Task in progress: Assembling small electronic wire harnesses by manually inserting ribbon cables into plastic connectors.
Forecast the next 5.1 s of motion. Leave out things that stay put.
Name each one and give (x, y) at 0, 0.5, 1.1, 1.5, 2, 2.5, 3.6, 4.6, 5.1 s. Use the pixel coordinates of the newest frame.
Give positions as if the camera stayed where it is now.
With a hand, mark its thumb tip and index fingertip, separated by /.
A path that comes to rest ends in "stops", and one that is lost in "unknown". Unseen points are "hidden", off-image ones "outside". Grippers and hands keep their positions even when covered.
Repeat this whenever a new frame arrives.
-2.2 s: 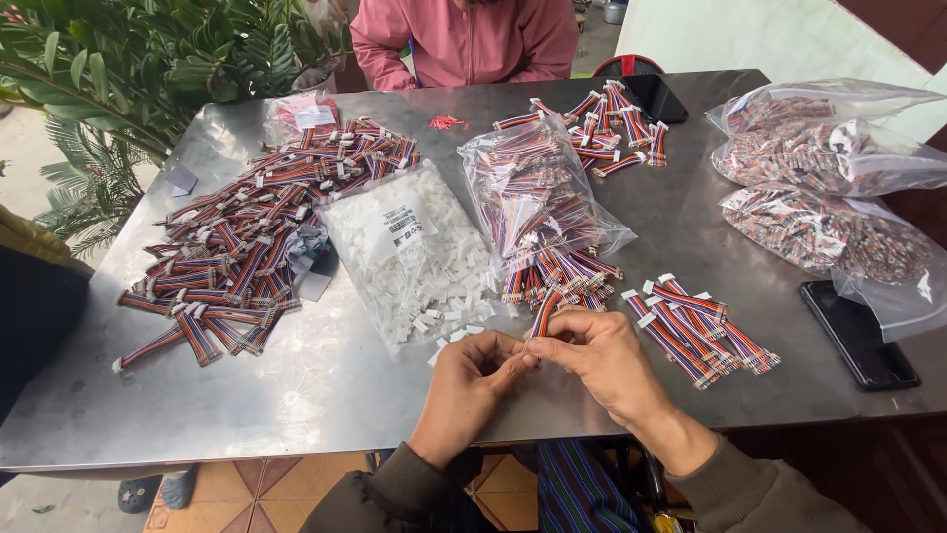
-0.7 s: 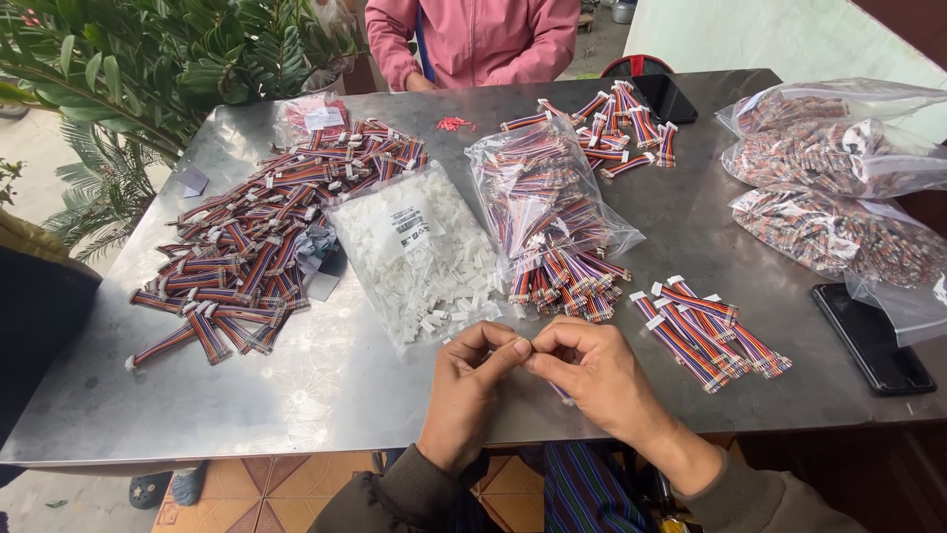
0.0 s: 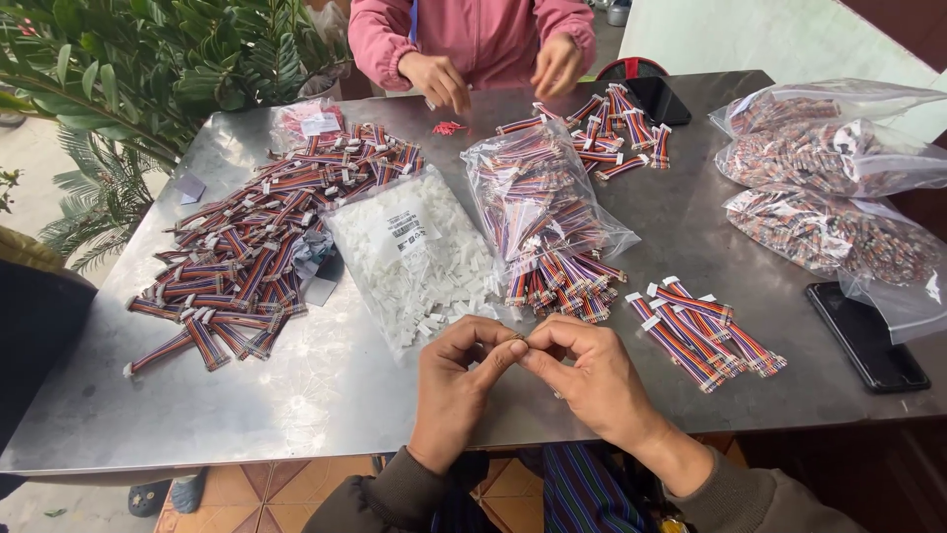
multicolored ribbon cable: (543, 370) (534, 355) (543, 338) (534, 340) (530, 343) (533, 348) stops
small white plastic connector: hidden hidden (461, 328) (507, 328) (514, 337) (519, 344) stops
left hand: (525, 344)/(516, 350) (515, 339)/(511, 351) (495, 347)/(494, 349) (501, 330)/(505, 318) (507, 334)/(515, 323) (515, 340)/(522, 331) (520, 350)/(526, 335) stops
right hand: (517, 349)/(527, 369) (519, 348)/(524, 362) (534, 333)/(543, 349) (532, 337)/(525, 345) (528, 343)/(525, 355) (533, 346)/(534, 362) (536, 349)/(544, 364) (534, 346)/(533, 361) (531, 350)/(544, 364)

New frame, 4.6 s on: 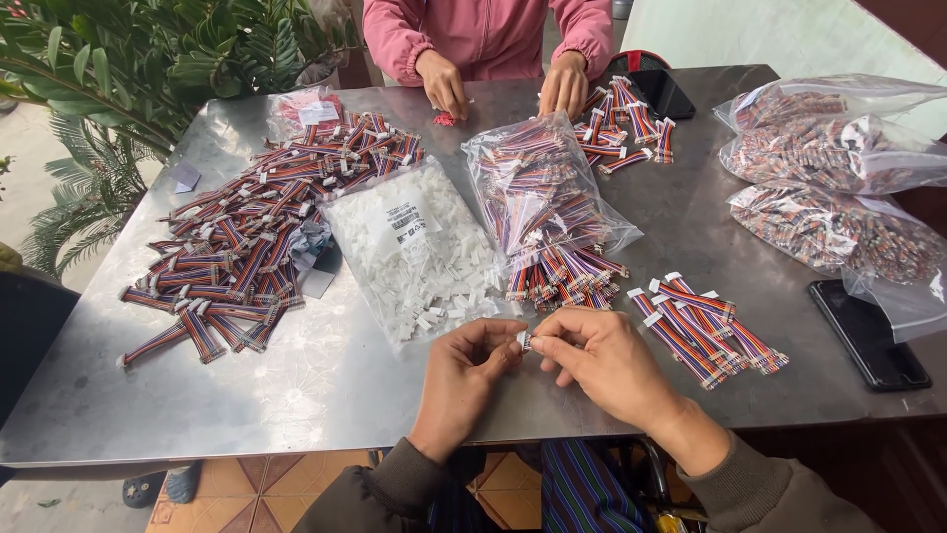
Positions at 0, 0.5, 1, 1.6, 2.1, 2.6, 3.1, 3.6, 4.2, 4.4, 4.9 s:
left hand: (521, 343)/(526, 329) (523, 344)/(529, 330) (520, 343)/(528, 331) (518, 344)/(526, 331) (515, 329)/(519, 347) (518, 334)/(520, 352) (512, 328)/(515, 353) (507, 330)/(513, 349) (514, 334)/(526, 351) stops
right hand: (535, 342)/(534, 356) (532, 345)/(545, 360) (535, 345)/(536, 357) (531, 350)/(533, 357) (524, 346)/(533, 358) (525, 345)/(525, 355) (517, 349)/(521, 358) (515, 345)/(518, 361) (584, 293)/(601, 274) (584, 274)/(588, 279) (600, 269)/(611, 288)

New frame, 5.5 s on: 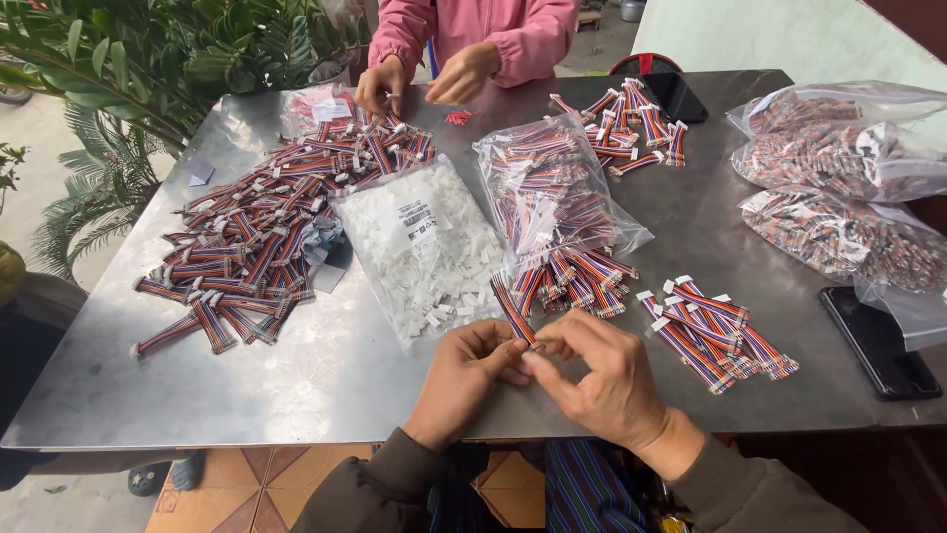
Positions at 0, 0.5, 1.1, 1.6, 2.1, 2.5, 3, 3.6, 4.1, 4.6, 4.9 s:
multicolored ribbon cable: (512, 312) (495, 301) (543, 312) (552, 346) (548, 378) (537, 346) (545, 321) (539, 326) (539, 327) (536, 333) (538, 335)
small white plastic connector: hidden hidden hidden hidden hidden hidden (466, 322) (514, 327) (518, 322) (521, 327) (523, 331)
left hand: (526, 342)/(519, 353) (494, 324)/(505, 337) (539, 345)/(541, 358) (553, 370)/(554, 378) (534, 345)/(529, 351) (518, 330)/(512, 346) (479, 331)/(477, 313) (510, 330)/(516, 326) (513, 320)/(522, 311) (515, 322)/(528, 312) (519, 324)/(533, 316)
right hand: (529, 354)/(542, 348) (527, 344)/(512, 299) (532, 341)/(536, 346) (540, 326)/(556, 342) (525, 360)/(549, 374) (522, 344)/(520, 352) (540, 317)/(539, 325) (539, 325)/(532, 331) (542, 328)/(535, 335) (538, 334)/(536, 348) (538, 335)/(542, 352)

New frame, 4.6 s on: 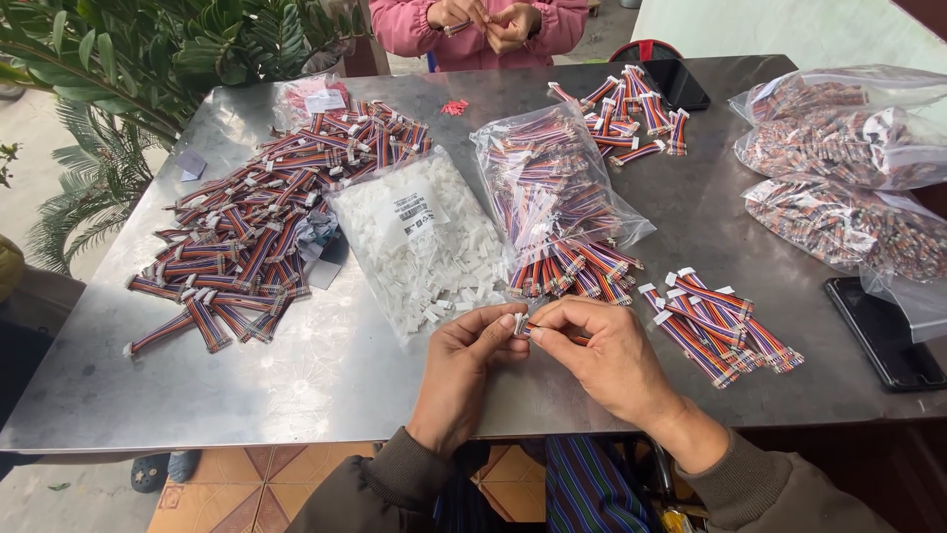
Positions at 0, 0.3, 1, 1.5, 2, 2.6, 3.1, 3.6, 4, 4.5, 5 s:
multicolored ribbon cable: (534, 329) (536, 330) (543, 327) (544, 328) (540, 330) (539, 333) (537, 330) (536, 334) (534, 335) (579, 331) (616, 337)
small white plastic connector: (519, 323) (521, 327) (528, 332) (529, 335) (526, 334) (527, 336) (524, 333) (525, 329) (524, 326) (561, 320) (594, 313)
left hand: (513, 318)/(526, 307) (517, 319)/(531, 312) (524, 338)/(532, 320) (523, 340)/(535, 324) (521, 336)/(531, 322) (521, 335)/(529, 321) (520, 318)/(528, 326) (518, 321)/(523, 344) (515, 317)/(516, 347) (516, 319)/(524, 343) (492, 318)/(503, 347)
right hand: (536, 330)/(535, 345) (537, 330)/(541, 348) (545, 340)/(553, 356) (538, 339)/(547, 351) (539, 346)/(537, 354) (541, 345)/(534, 350) (533, 339)/(531, 335) (529, 333)/(530, 347) (525, 343)/(537, 355) (565, 330)/(567, 343) (598, 288)/(619, 257)

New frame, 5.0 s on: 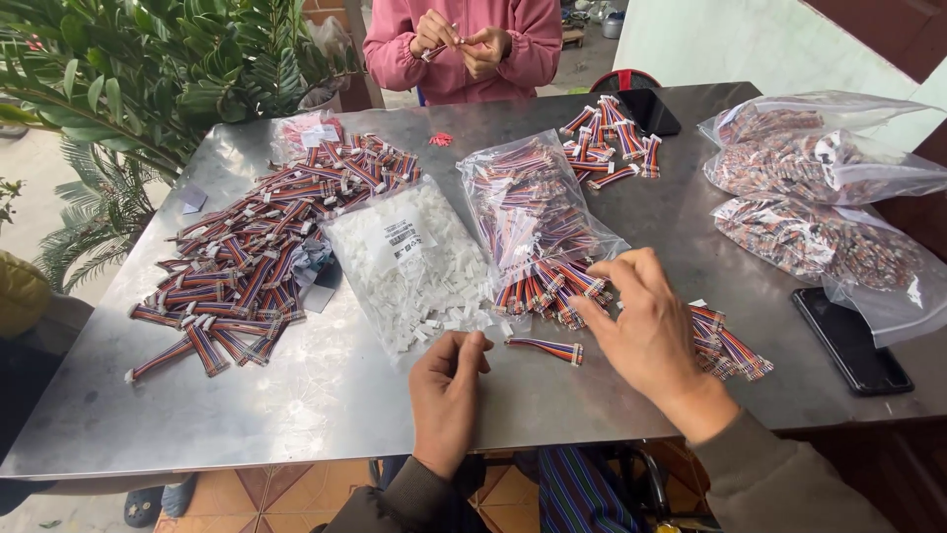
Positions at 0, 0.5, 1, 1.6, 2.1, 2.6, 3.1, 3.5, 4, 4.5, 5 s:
multicolored ribbon cable: (590, 347) (624, 351) (658, 354) stops
small white plastic connector: (569, 326) (599, 319) (628, 311) stops
multicolored ribbon cable: (543, 348) (547, 337) (527, 323) (540, 359) (534, 394) (519, 364) (539, 362) (538, 362) (545, 357) (531, 337) (520, 345)
small white plastic connector: hidden hidden hidden hidden hidden hidden (457, 346) (470, 350) (482, 343) (495, 336) (505, 337)
left hand: (476, 334)/(487, 361) (477, 329)/(492, 351) (523, 356)/(526, 360) (533, 373)/(528, 376) (525, 358)/(514, 365) (504, 345)/(505, 353) (446, 353)/(440, 339) (473, 362)/(469, 350) (491, 356)/(483, 366) (494, 341)/(498, 337) (498, 336)/(505, 324)
right hand: (576, 303)/(594, 273) (555, 331)/(560, 344) (516, 353)/(514, 358) (528, 339)/(544, 357) (511, 375)/(532, 388) (507, 360)/(511, 371) (520, 353)/(516, 357) (519, 353)/(517, 358) (520, 346)/(525, 358) (528, 337)/(536, 355) (522, 346)/(517, 358)

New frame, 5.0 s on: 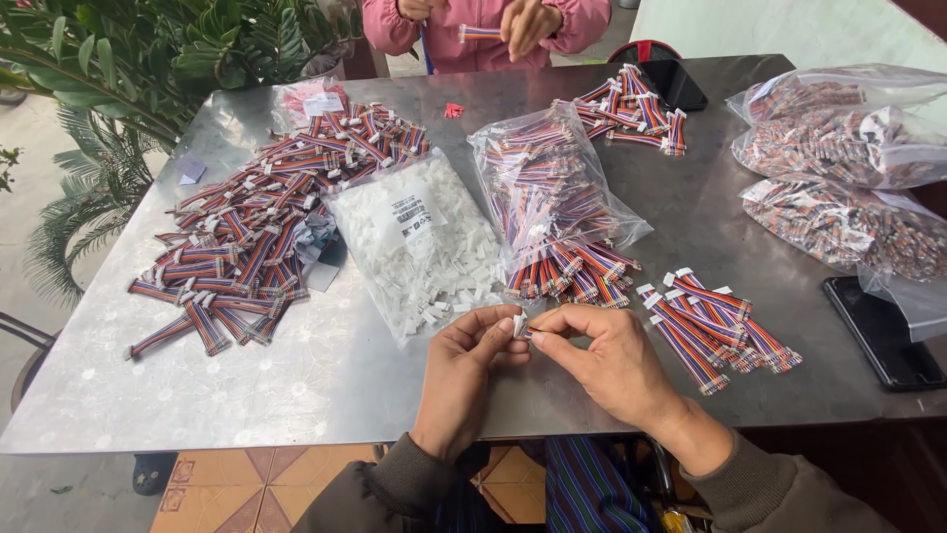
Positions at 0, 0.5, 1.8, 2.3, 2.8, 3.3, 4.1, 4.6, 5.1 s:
left hand: (511, 322)/(518, 310) (514, 324)/(524, 317) (524, 339)/(529, 333) (523, 342)/(530, 328) (517, 341)/(527, 328) (518, 341)/(529, 329) (518, 329)/(525, 349) (515, 323)/(515, 351) (515, 325)/(516, 352)
right hand: (537, 334)/(531, 346) (539, 337)/(536, 349) (543, 337)/(544, 358) (546, 347)/(547, 360) (540, 350)/(535, 357) stops

